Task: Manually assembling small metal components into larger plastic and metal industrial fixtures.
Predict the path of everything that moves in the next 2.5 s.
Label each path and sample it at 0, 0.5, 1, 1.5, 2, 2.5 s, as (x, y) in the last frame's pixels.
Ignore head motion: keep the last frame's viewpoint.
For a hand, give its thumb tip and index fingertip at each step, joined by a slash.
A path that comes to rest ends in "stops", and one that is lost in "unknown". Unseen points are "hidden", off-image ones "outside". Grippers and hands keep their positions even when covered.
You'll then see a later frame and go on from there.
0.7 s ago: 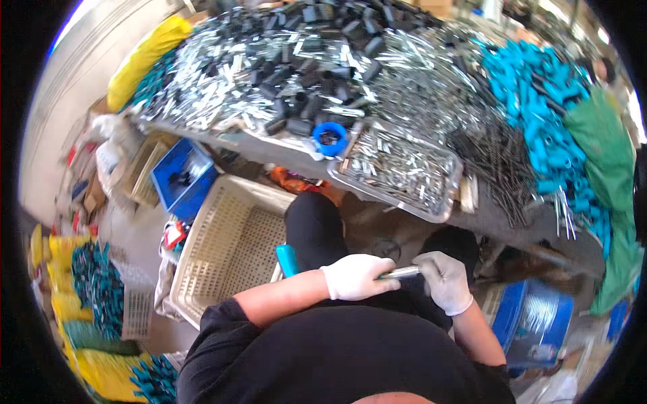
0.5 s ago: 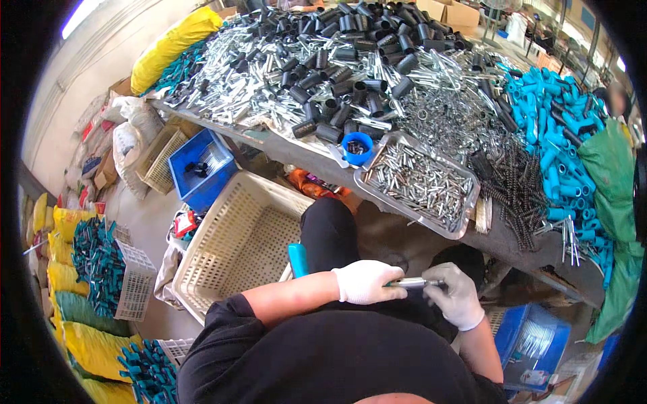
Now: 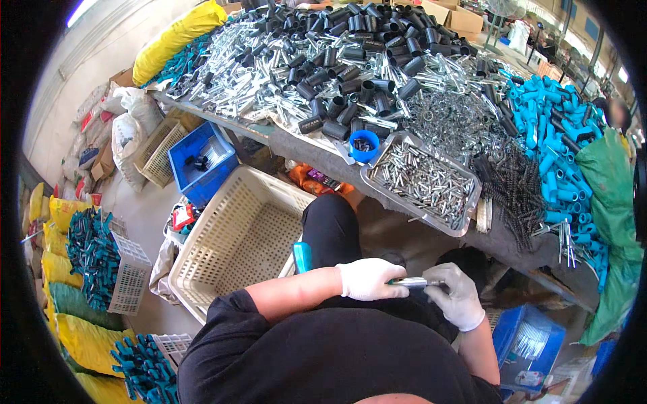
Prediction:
teal and black pistol-grip tool with metal barrel: (368, 283) (382, 288) (426, 307) (472, 281) (418, 238) (411, 254)
left hand: (405, 296)/(397, 284) (428, 309)/(422, 293) (461, 325)/(458, 306) (485, 301)/(479, 296) (425, 202)/(421, 209) (375, 228)/(382, 248)
right hand: (430, 283)/(429, 276) (453, 298)/(453, 291) (492, 310)/(491, 301) (512, 279)/(499, 289) (440, 273)/(432, 201) (434, 289)/(438, 265)

